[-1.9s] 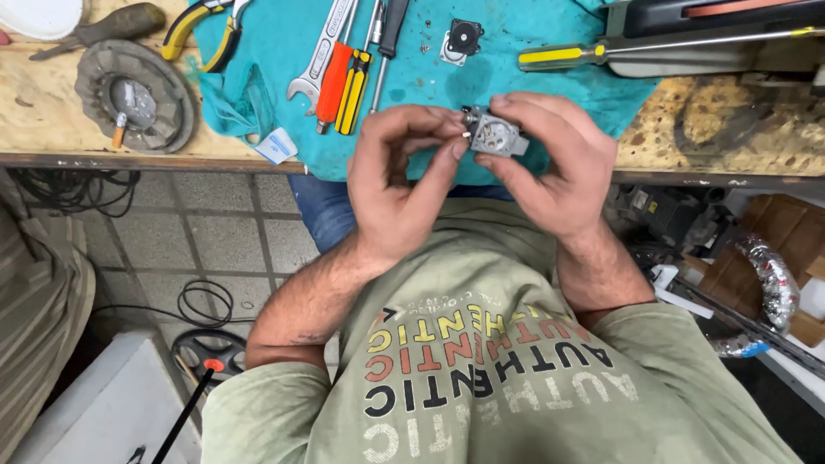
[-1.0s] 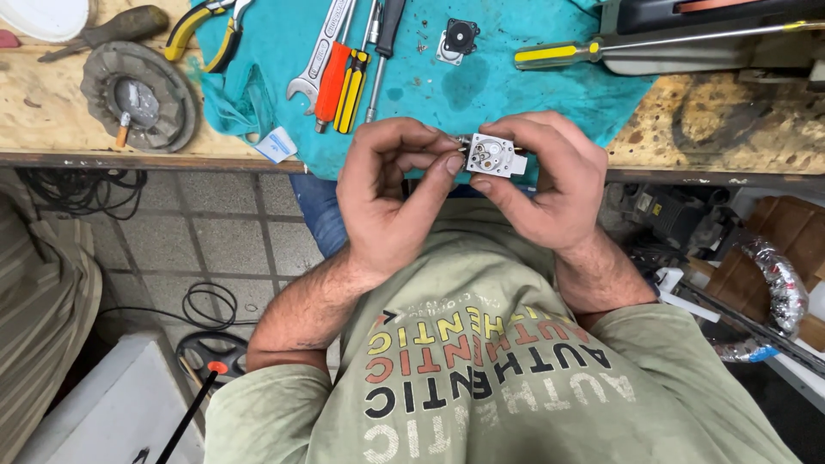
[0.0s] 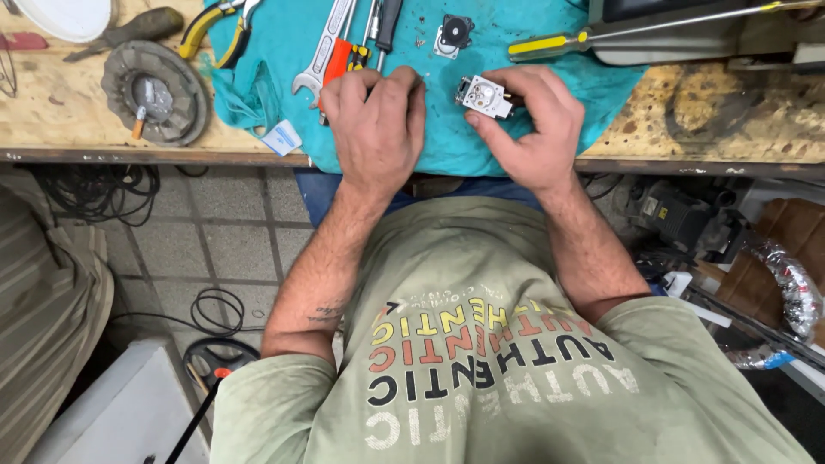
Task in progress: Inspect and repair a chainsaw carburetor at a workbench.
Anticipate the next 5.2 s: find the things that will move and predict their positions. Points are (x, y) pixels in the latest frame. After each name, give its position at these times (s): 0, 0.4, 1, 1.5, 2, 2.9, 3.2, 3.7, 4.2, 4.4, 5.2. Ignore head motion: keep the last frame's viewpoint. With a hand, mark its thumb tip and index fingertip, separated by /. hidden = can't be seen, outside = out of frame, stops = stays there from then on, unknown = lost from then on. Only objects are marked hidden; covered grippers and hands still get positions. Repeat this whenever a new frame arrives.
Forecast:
small metal carburetor: (485, 97) (483, 97) (483, 98) (485, 97) (482, 100) (485, 111) (487, 116) (488, 118) (489, 122) (496, 137) (524, 173)
short yellow and black screwdriver: (361, 53) (361, 53) (361, 53) (361, 53) (361, 53) (354, 78) (352, 86) (349, 105) (363, 186) (394, 219) (452, 253)
left hand: (418, 83)/(411, 68) (413, 76)/(415, 67) (388, 70)/(387, 61) (364, 55)/(355, 27) (363, 60)/(364, 22) (363, 60)/(352, 12) (361, 60)/(367, 36) (327, 99)/(335, 48) (401, 175)/(383, 148) (443, 205)/(419, 181) (482, 222)/(472, 203)
right hand: (470, 117)/(490, 76) (471, 117)/(489, 76) (472, 117)/(490, 78) (473, 117)/(491, 76) (470, 119)/(489, 78) (471, 129)/(494, 88) (472, 132)/(495, 91) (474, 135)/(495, 94) (475, 137)/(496, 99) (481, 151)/(502, 110) (497, 189)/(528, 141)

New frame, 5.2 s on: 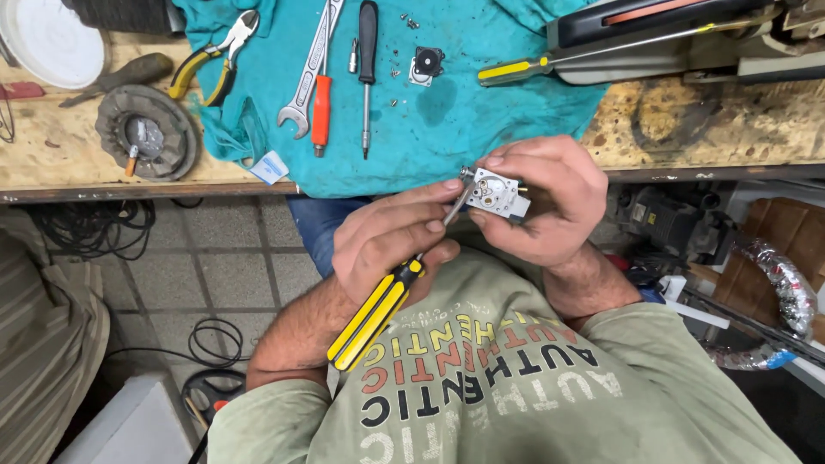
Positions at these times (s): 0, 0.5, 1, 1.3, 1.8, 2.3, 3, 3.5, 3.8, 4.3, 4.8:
short yellow and black screwdriver: (410, 269) (414, 259) (404, 266) (402, 276) (403, 279) (409, 283) (412, 288) (421, 295) (417, 300) (421, 300) (423, 297)
left hand: (454, 241)/(443, 223) (457, 231)/(449, 213) (431, 251)/(447, 224) (429, 254)/(452, 235) (423, 251)/(458, 239) (437, 250)/(460, 241) (444, 251)/(463, 242) (454, 248)/(468, 244) (453, 252)/(464, 248) (452, 260)/(458, 244) (454, 257)/(459, 240)
right hand: (470, 209)/(495, 164) (459, 208)/(481, 161) (457, 209)/(476, 165) (461, 212)/(478, 169) stops

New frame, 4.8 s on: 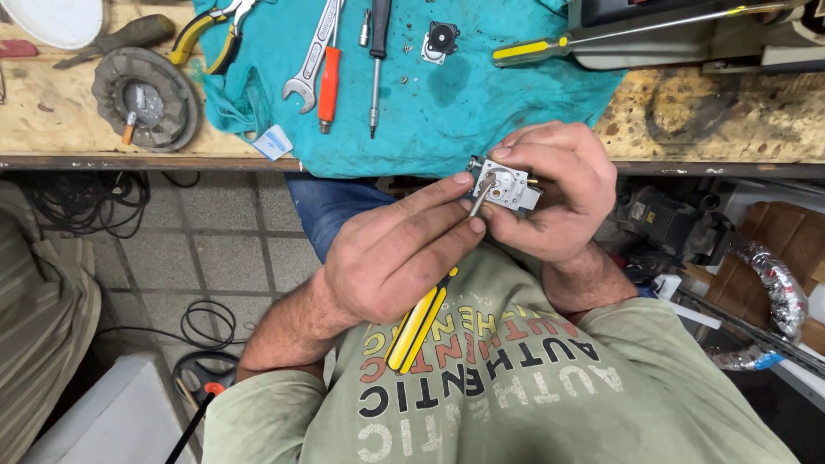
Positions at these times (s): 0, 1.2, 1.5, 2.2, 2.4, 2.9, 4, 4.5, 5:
small metal carburetor: (503, 186) (501, 180) (499, 182) (500, 184) (499, 184) (499, 196) (501, 198) (528, 210) (630, 426)
short yellow and black screwdriver: (446, 278) (434, 277) (435, 275) (432, 278) (422, 280) (393, 263) (325, 51) (315, 34) (315, 34)
left hand: (469, 243)/(475, 226) (459, 247)/(466, 224) (461, 243)/(469, 224) (457, 234)/(455, 224) (452, 239)/(456, 224) (435, 228)/(429, 218) (334, 64)/(305, 81) (494, 249)/(508, 175) (550, 402)/(593, 384)
right hand: (481, 196)/(500, 156) (481, 199)/(500, 150) (478, 196)/(498, 154) (479, 198)/(496, 154) (479, 195)/(499, 154) (481, 212)/(504, 169) (484, 212)/(512, 167) (506, 225)/(547, 178) (711, 429)/(691, 432)

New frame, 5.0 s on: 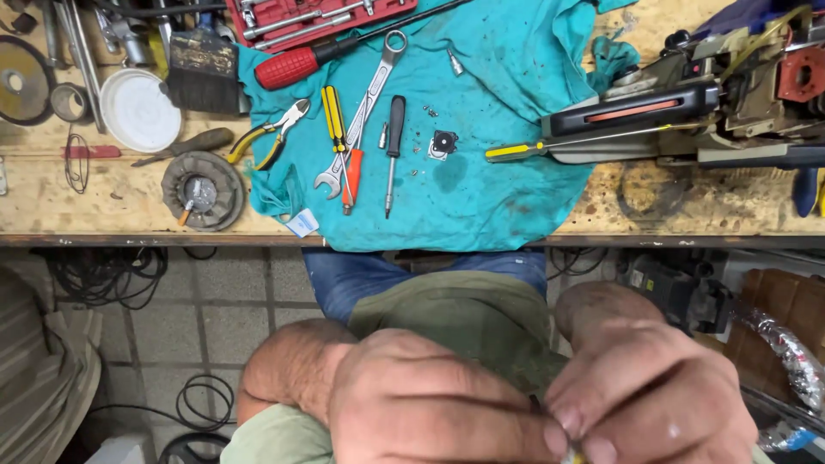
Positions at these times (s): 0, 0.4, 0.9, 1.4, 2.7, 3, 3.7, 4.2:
small metal carburetor: (567, 451) (563, 439) (495, 252) (494, 234) (485, 228) (484, 234) (482, 234) (480, 227)
left hand: (508, 431)/(539, 417) (496, 416)/(529, 407) (472, 276)/(468, 223) (472, 261)/(470, 209) (469, 242)/(467, 204) (468, 248)/(467, 210) (465, 249)/(463, 212) (466, 243)/(461, 206)
right hand: (622, 450)/(618, 460) (601, 458)/(602, 458) (483, 279)/(504, 229) (482, 259)/(500, 213) (474, 246)/(493, 212) (474, 250)/(492, 218) (469, 249)/(489, 220) (466, 241)/(483, 212)

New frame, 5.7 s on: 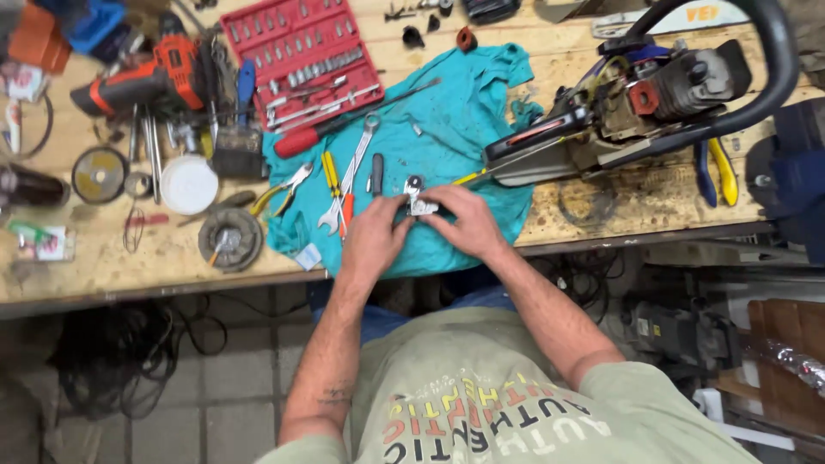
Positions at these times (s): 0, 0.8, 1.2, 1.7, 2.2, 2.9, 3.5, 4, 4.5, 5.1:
small metal carburetor: (421, 206) (413, 209) (408, 215) (405, 215) (408, 221) (413, 226) stops
left hand: (410, 224)/(406, 200) (321, 107)/(313, 99) (327, 64)/(320, 61) (318, 111)/(317, 109) (314, 75)/(320, 75) (390, 229)/(382, 218) (395, 236)/(392, 228) (406, 241)/(404, 237) (408, 238)/(412, 235) (406, 232)/(406, 227)
right hand: (424, 216)/(421, 197) (413, 221)/(413, 199) (412, 224)/(408, 205) (411, 225)/(405, 206) (414, 230)/(407, 211) (416, 237)/(412, 213) (415, 236)/(412, 213) (418, 235)/(415, 213) (416, 231)/(415, 212) (413, 231)/(412, 214)

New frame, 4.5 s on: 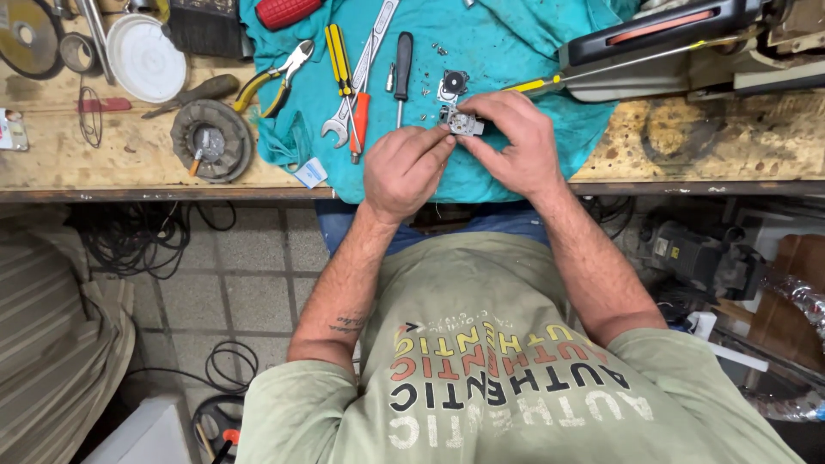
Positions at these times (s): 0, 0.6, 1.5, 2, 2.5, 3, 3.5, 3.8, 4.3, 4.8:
left hand: (449, 145)/(454, 140) (445, 134)/(447, 128) (437, 139)/(442, 123) (439, 136)/(445, 122) (439, 137)/(441, 123) (437, 137)/(438, 129) stops

